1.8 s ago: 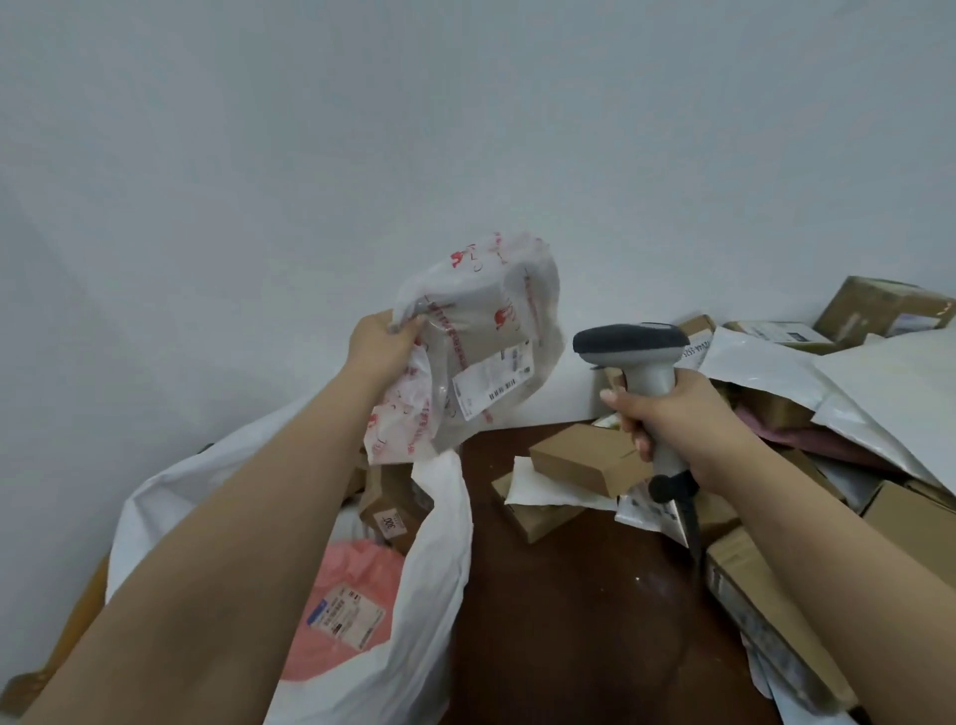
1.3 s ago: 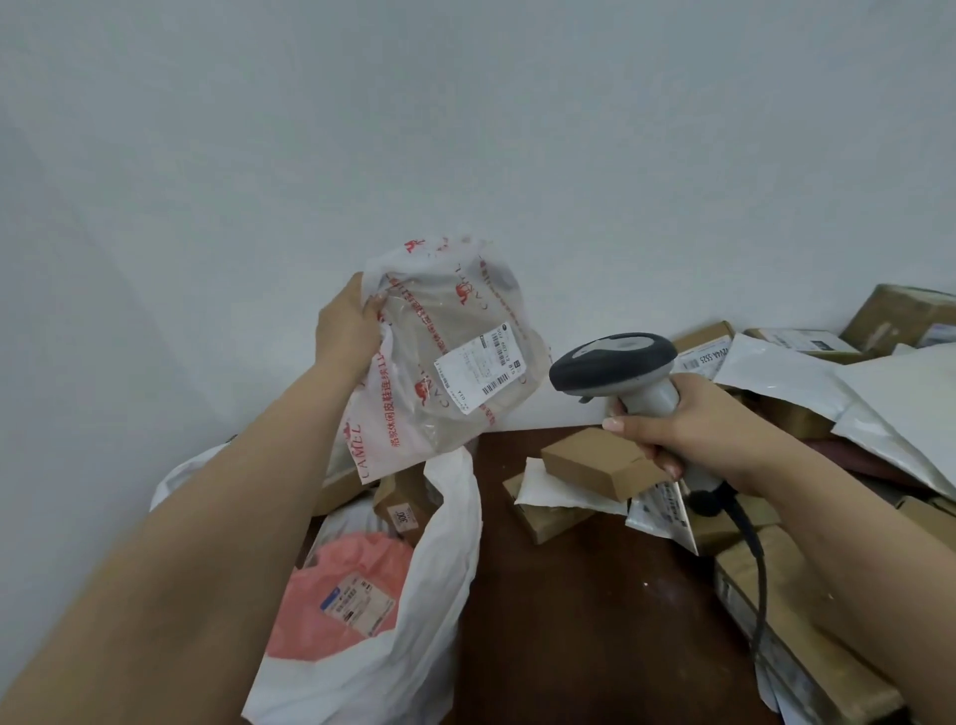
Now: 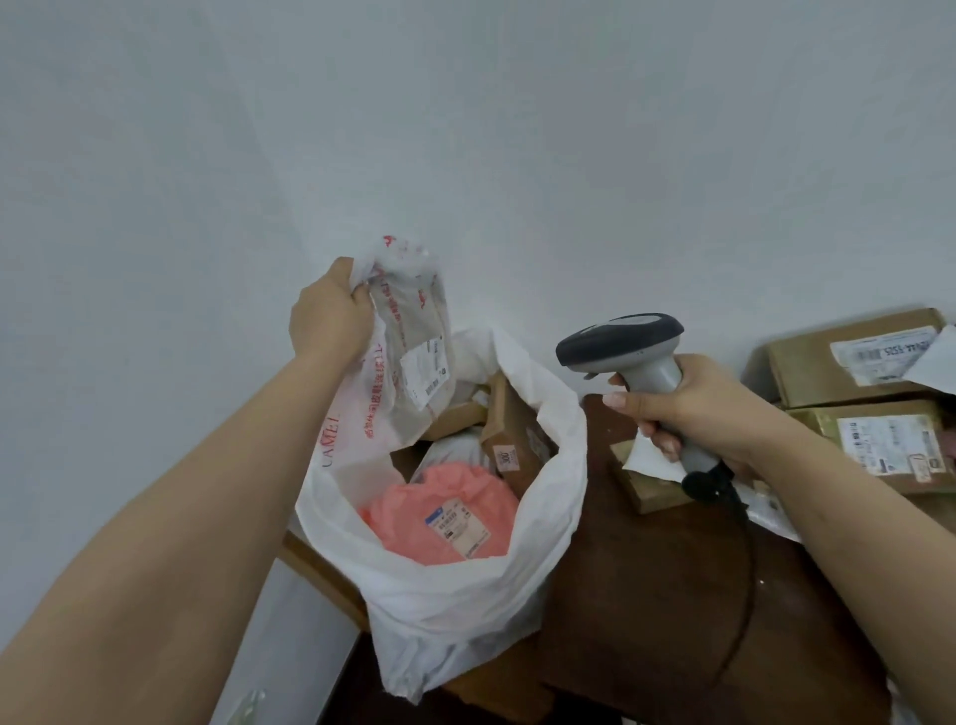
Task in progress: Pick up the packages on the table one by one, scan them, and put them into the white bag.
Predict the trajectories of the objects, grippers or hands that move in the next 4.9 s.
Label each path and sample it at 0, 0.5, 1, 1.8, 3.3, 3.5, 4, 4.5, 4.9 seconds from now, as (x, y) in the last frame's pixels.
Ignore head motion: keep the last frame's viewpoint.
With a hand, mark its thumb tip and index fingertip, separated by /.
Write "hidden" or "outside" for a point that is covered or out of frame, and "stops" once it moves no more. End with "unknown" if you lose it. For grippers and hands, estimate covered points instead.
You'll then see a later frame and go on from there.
gray handheld barcode scanner: (647, 371) (661, 407) outside outside outside outside outside (842, 430) (744, 398)
translucent plastic parcel with red print: (391, 351) (439, 485) (374, 502) stops
large white padded envelope: outside outside outside outside outside outside (730, 346) (593, 353) (537, 333)
left hand: (352, 280)/(351, 276) (436, 420)/(405, 381) (780, 414)/(758, 361) outside outside (950, 221)/(911, 207) (616, 336)/(602, 327) (488, 357)/(467, 347) (425, 350)/(404, 339)
right hand: (602, 396)/(619, 399) (612, 421)/(631, 441) outside outside outside outside outside (757, 422)/(794, 452) (671, 395)/(695, 418)

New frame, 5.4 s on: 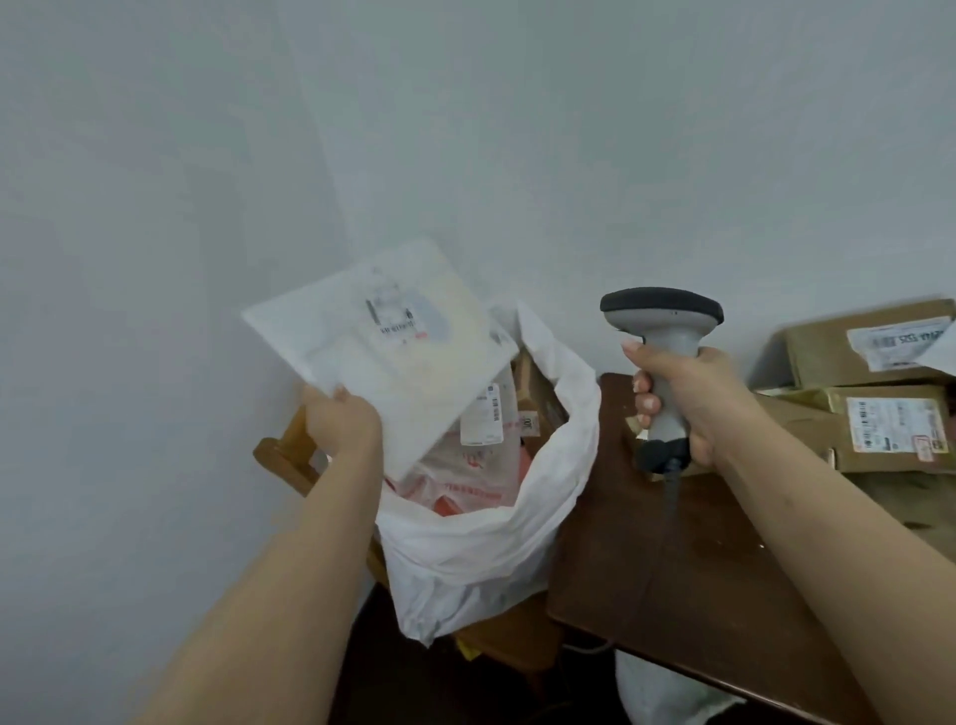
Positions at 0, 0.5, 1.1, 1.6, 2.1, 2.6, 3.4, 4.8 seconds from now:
gray handheld barcode scanner: (668, 339) (759, 393) outside outside outside outside outside (900, 410)
large white padded envelope: (388, 351) (485, 402) (511, 385) stops
flat cardboard box with large label: outside outside outside outside outside outside (833, 421) (463, 415)
left hand: (331, 385)/(319, 384) (479, 453)/(478, 467) (734, 392)/(715, 409) outside outside outside (906, 479)/(825, 426) (546, 385)/(503, 374)
right hand: (621, 339)/(639, 358) (708, 385)/(717, 399) outside outside outside outside outside (840, 414)/(840, 427)

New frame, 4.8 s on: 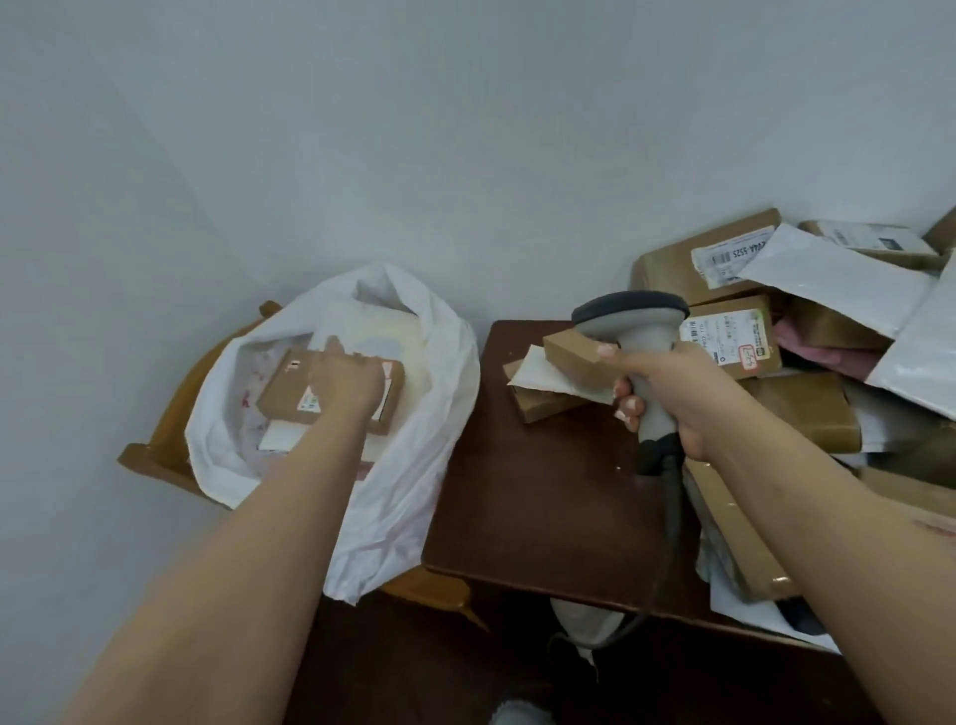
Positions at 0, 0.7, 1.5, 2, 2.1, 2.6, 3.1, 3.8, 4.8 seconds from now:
gray handheld barcode scanner: (645, 338) outside outside outside outside (698, 346) (607, 379) (561, 384) (780, 413)
small white padded mailer: (923, 351) (923, 351) outside (747, 242) (701, 255) (514, 329) (434, 351) (405, 355) (335, 345)
left hand: (372, 352)/(337, 346) (815, 400)/(812, 368) outside (712, 268)/(699, 250) (666, 287)/(650, 266) (454, 320)/(441, 307) (364, 327)/(368, 322) (326, 335)/(327, 328) (598, 406)/(589, 367)
right hand: (594, 349)/(603, 360) outside outside outside (900, 321)/(928, 337) (657, 368)/(671, 371) (576, 411)/(598, 406) (533, 415)/(553, 411) (731, 426)/(752, 440)

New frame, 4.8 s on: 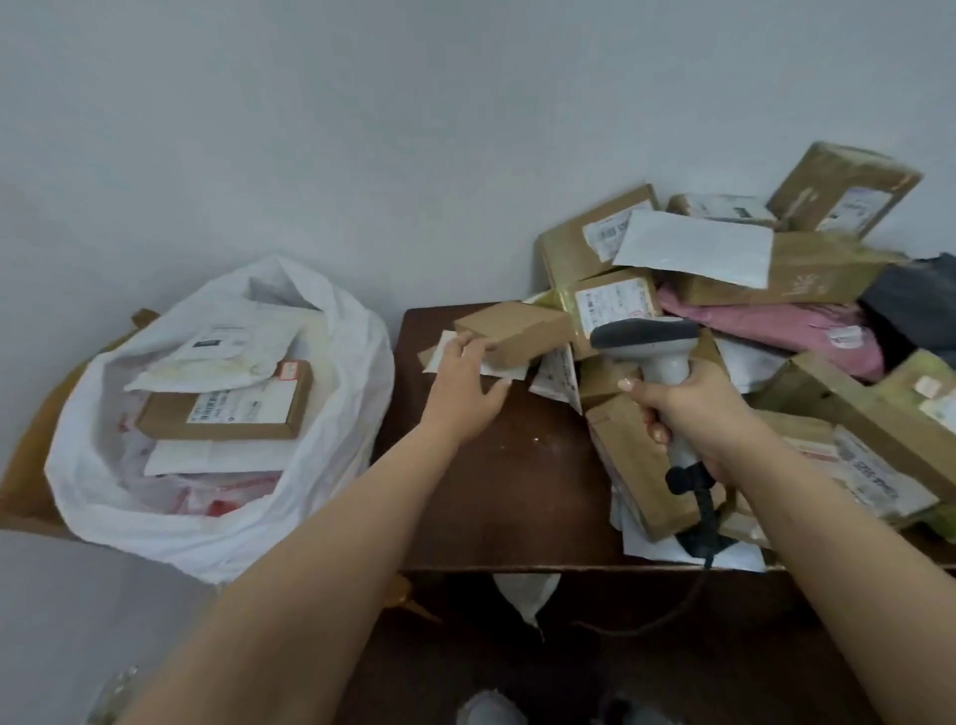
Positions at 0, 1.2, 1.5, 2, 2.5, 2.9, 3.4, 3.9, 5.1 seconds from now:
gray handheld barcode scanner: (660, 366) (760, 361) (681, 360) (649, 354) (615, 333) (589, 302) (577, 293) (539, 291) (439, 314)
thick taped cardboard box: (650, 466) (600, 416) (561, 415) (538, 409) (499, 359) (459, 357) (419, 341) (389, 338) (164, 331)
left hand: (507, 381)/(496, 344) (535, 405)/(568, 414) (455, 388)/(493, 407) (520, 452)/(484, 366) (453, 395)/(427, 349) (404, 312)/(393, 299) (372, 287)/(356, 269) (349, 288)/(328, 271) (184, 342)/(134, 327)
right hand: (622, 383)/(640, 393) (710, 365)/(724, 380) (629, 367)/(648, 383) (603, 362)/(617, 377) (569, 347)/(586, 358) (546, 322)/(559, 325) (526, 314)/(579, 344) (489, 313)/(515, 337) (398, 328)/(416, 335)

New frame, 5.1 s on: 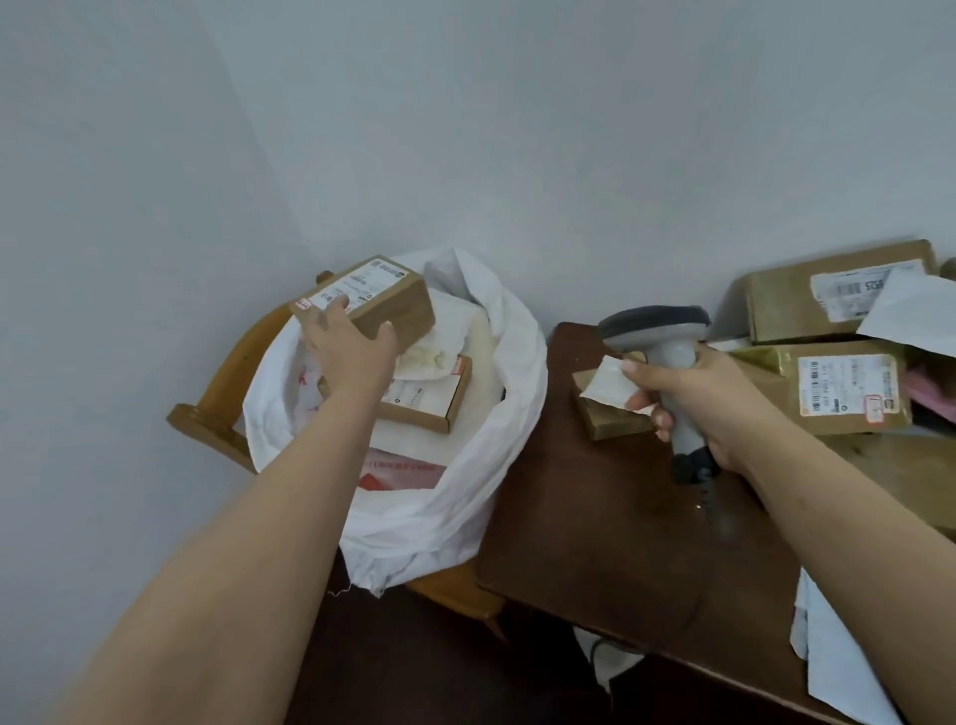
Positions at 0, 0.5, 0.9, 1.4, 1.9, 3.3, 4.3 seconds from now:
gray handheld barcode scanner: (668, 354) (533, 274) (528, 303) (527, 217) (542, 209) (542, 304) (544, 277)
large white padded envelope: (456, 419) (456, 419) (456, 419) (456, 419) (456, 419) (415, 363) (375, 354)
large white woven sack: (403, 419) (403, 419) (407, 362) (369, 304) (353, 301) (355, 363) (329, 370)
left hand: (381, 320)/(341, 297) (318, 250)/(306, 248) (355, 291)/(347, 306) (312, 221)/(304, 242) (286, 199)/(284, 199) (448, 418)/(463, 395) (218, 387)/(217, 391)
right hand: (617, 360)/(629, 370) (500, 288)/(523, 295) (517, 327)/(523, 329) (510, 243)/(515, 242) (520, 229)/(529, 234) (494, 313)/(533, 324) (516, 308)/(529, 307)

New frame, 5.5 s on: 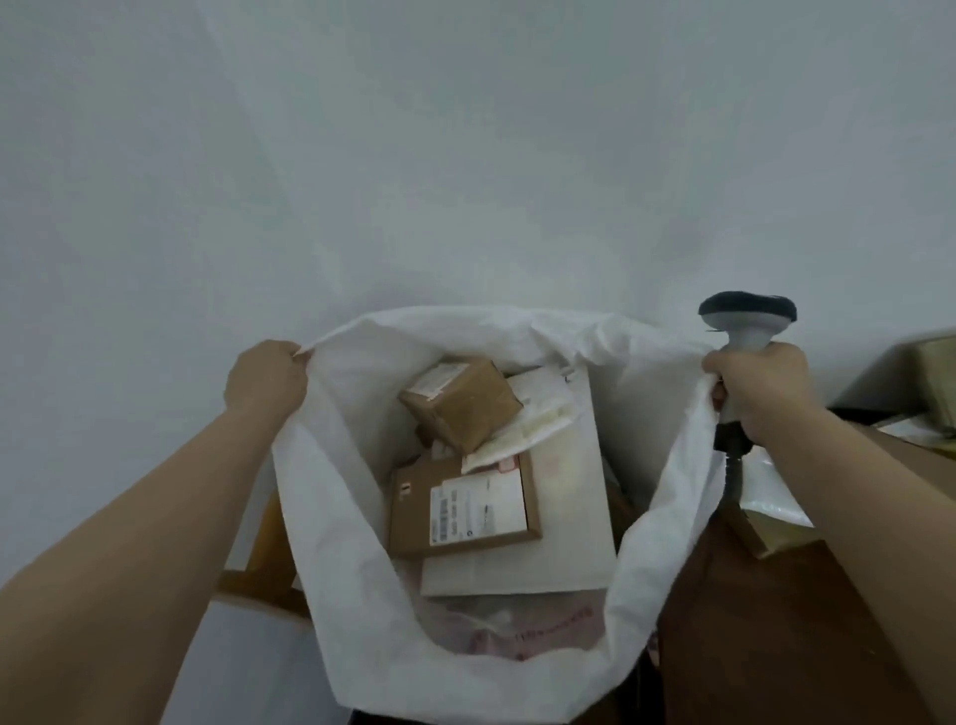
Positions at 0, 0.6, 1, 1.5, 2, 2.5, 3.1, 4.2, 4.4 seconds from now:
gray handheld barcode scanner: (747, 332) (759, 337) (809, 355) (905, 482) outside outside outside outside outside
large white padded envelope: (560, 508) (560, 508) (489, 507) (504, 453) (504, 453) (504, 453) (504, 453) hidden hidden
small slim cardboard box: outside outside outside outside outside outside outside (931, 400) (890, 397)
large white woven sack: (496, 508) (486, 506) (487, 514) (471, 552) (551, 588) stops
left hand: (299, 348)/(299, 366) (610, 524)/(610, 493) (509, 521)/(515, 506) (644, 555)/(626, 509) (927, 550)/(864, 475) outside outside (862, 416)/(779, 403) (830, 418)/(736, 405)
right hand: (710, 368)/(722, 365) (719, 367)/(735, 366) (749, 364)/(774, 377) (818, 479)/(826, 499) outside outside outside outside outside

